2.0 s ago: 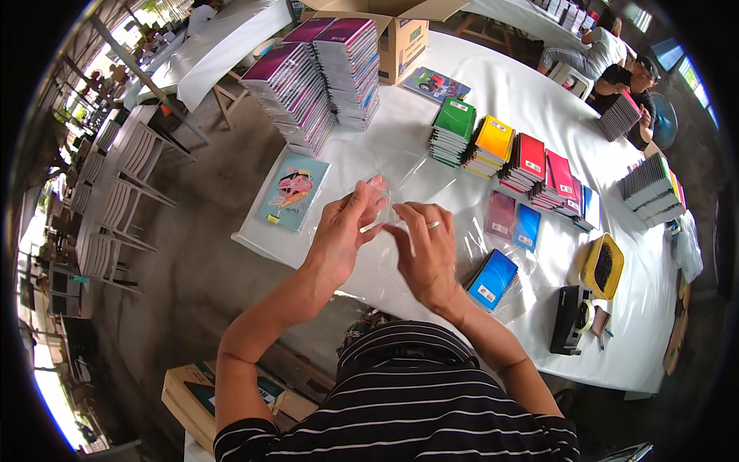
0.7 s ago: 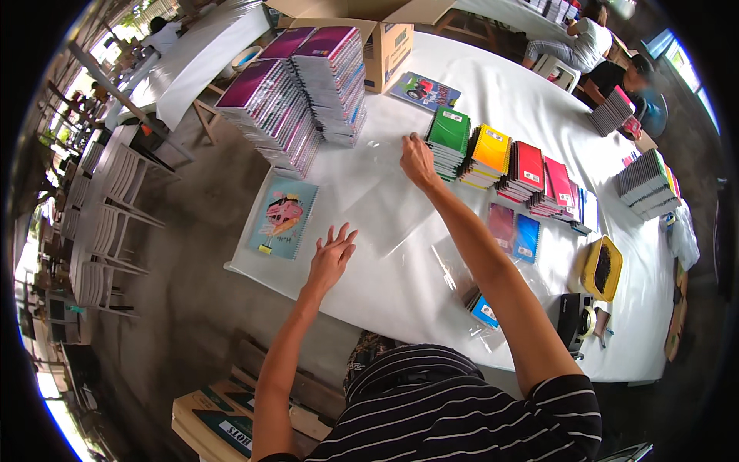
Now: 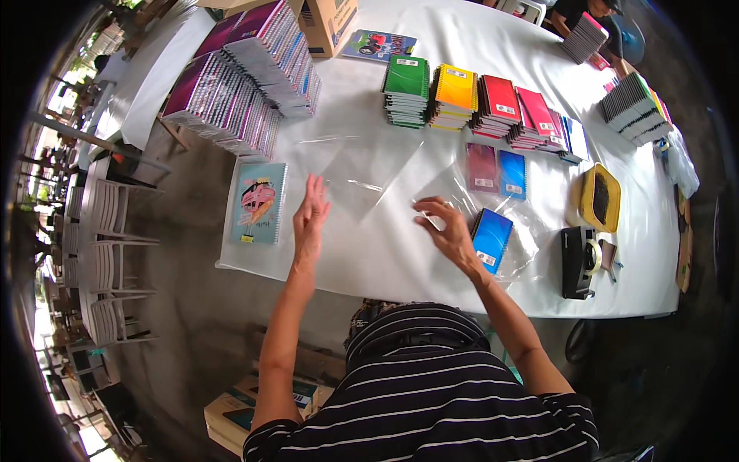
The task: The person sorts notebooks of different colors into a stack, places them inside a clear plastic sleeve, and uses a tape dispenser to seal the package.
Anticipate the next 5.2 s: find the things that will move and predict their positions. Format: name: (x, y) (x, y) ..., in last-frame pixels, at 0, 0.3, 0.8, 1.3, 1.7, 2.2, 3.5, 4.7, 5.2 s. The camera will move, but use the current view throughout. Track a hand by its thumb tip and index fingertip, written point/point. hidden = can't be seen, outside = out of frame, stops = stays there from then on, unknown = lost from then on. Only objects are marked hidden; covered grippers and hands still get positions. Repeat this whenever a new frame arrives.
clear plastic wrapping sheet: (493, 240) (493, 240) (493, 240) (493, 240) (493, 240) (493, 240) (483, 245) (481, 238) (478, 238)
clear plastic sheet: (309, 202) (339, 211) (401, 229) (374, 242) (356, 250) (340, 258) (325, 235) stops
left hand: (317, 198)/(312, 176) (375, 227)/(364, 178) (435, 243)/(429, 202) (422, 232)/(421, 205) (451, 226)/(445, 199) (354, 240)/(333, 220) (448, 224)/(449, 188) (456, 220)/(445, 195) (442, 224)/(435, 209)
right hand: (419, 221)/(416, 207) (388, 224)/(386, 217) (577, 289)/(577, 289) (573, 307)/(577, 305) (548, 286)/(549, 283) (510, 259)/(513, 252) (507, 275)/(515, 268) (509, 266)/(506, 258) (508, 263)/(506, 258)

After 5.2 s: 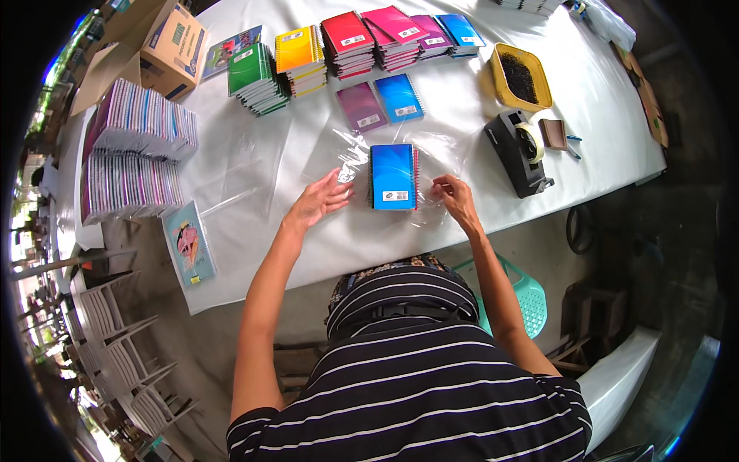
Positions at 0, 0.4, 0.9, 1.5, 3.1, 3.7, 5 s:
stack of spiral notebooks with blue top cover: (393, 177) (393, 177) (376, 192) (376, 193) (396, 193) stops
clear plastic wrapping sheet: (393, 177) (394, 177) (378, 197) (380, 198) (396, 199) (397, 195) (395, 193)
left hand: (341, 182)/(337, 170) (349, 193)/(344, 170) (331, 243)/(318, 219) (354, 186)/(357, 192) (368, 221)/(366, 200) (380, 194)/(363, 170) (400, 209)/(362, 171)
right hand: (438, 187)/(435, 183) (437, 188)/(437, 185) (428, 204)/(424, 194) (420, 184)/(411, 183) (452, 215)/(468, 209) (450, 206)/(463, 196) (395, 122)/(396, 117)

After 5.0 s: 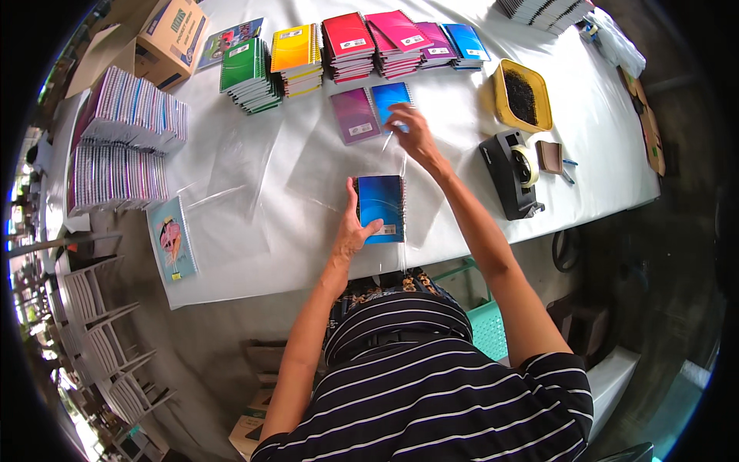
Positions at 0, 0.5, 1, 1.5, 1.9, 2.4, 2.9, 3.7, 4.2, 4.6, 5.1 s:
left hand: (383, 224)/(347, 181) (377, 208)/(349, 179) (330, 247)/(311, 221) (371, 275)/(377, 248) (364, 206)/(390, 196) (372, 203)/(393, 199) (379, 203)/(398, 195) (368, 197)/(389, 188) (351, 203)/(345, 181) (352, 208)/(364, 189) (368, 199)/(391, 197)
right hand: (385, 133)/(387, 128) (403, 227)/(386, 221) (399, 228)/(386, 221) (370, 229)/(374, 225) (372, 228)/(373, 223) (411, 237)/(386, 223) (412, 241)/(380, 225) (374, 247)/(376, 218) (393, 234)/(414, 211) (383, 241)/(389, 209) (404, 237)/(380, 221)

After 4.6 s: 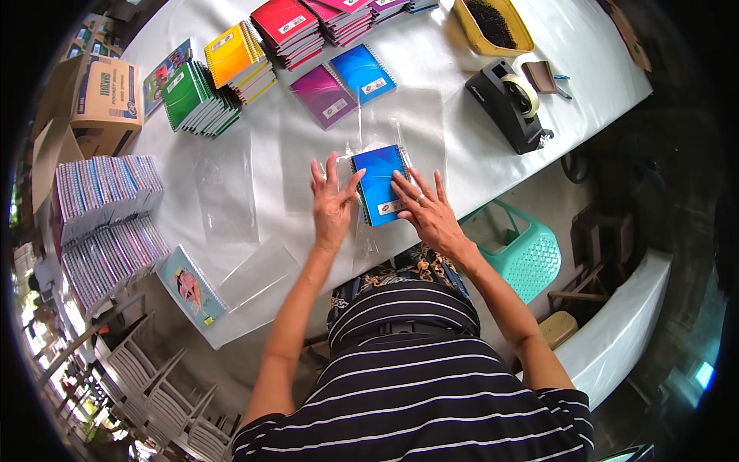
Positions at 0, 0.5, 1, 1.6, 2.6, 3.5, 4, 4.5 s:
left hand: (356, 192)/(362, 169) (370, 178)/(394, 168) (380, 180)/(395, 169) (379, 177)/(419, 124) (368, 177)/(414, 123) (380, 172)/(411, 115) (373, 148)/(367, 100) (376, 209)/(346, 173)
right hand: (399, 215)/(395, 181) (420, 204)/(390, 196) (422, 209)/(391, 205) (407, 218)/(380, 210) (535, 149)/(529, 149) (385, 187)/(400, 180) (389, 191)/(410, 166) (393, 212)/(408, 149)

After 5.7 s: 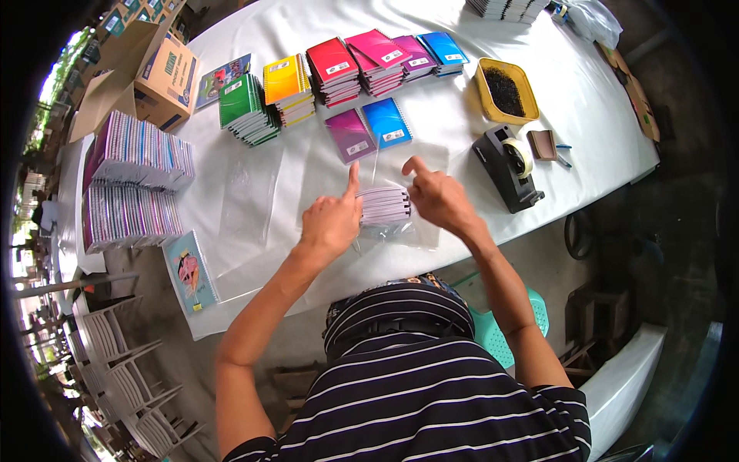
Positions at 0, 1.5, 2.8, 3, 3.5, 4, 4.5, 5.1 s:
left hand: (360, 208)/(346, 164) (365, 257)/(358, 238) (395, 181)/(406, 147) (392, 191)/(418, 154) (393, 186)/(423, 148) (381, 195)/(422, 162) (376, 195)/(414, 171) (377, 195)/(412, 174)
right hand: (411, 191)/(414, 170) (391, 263)/(387, 247) (395, 200)/(397, 198) (396, 200)/(397, 198) (396, 200)/(392, 195) (394, 203)/(399, 182) (395, 204)/(400, 184) (398, 200)/(398, 175)

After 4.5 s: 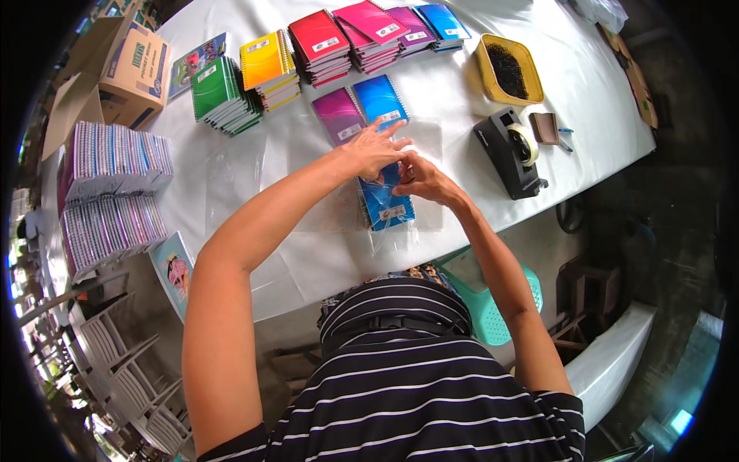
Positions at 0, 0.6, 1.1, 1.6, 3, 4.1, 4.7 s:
stack of spiral notebooks with blue top cover: (386, 195) (389, 197) (391, 193) (386, 194) (382, 187) (379, 176) (385, 181)
left hand: (373, 182)/(413, 156) (374, 182)/(411, 158) (378, 189)/(409, 138) (359, 174)/(338, 158) (371, 212)/(373, 188) (375, 185)/(367, 153) (370, 195)/(378, 168)
right hand: (394, 193)/(399, 170) (397, 187)/(396, 159) (405, 186)/(414, 173) (390, 196)/(401, 166) (394, 219)/(398, 186) (391, 185)/(396, 176) (393, 179)/(388, 171)

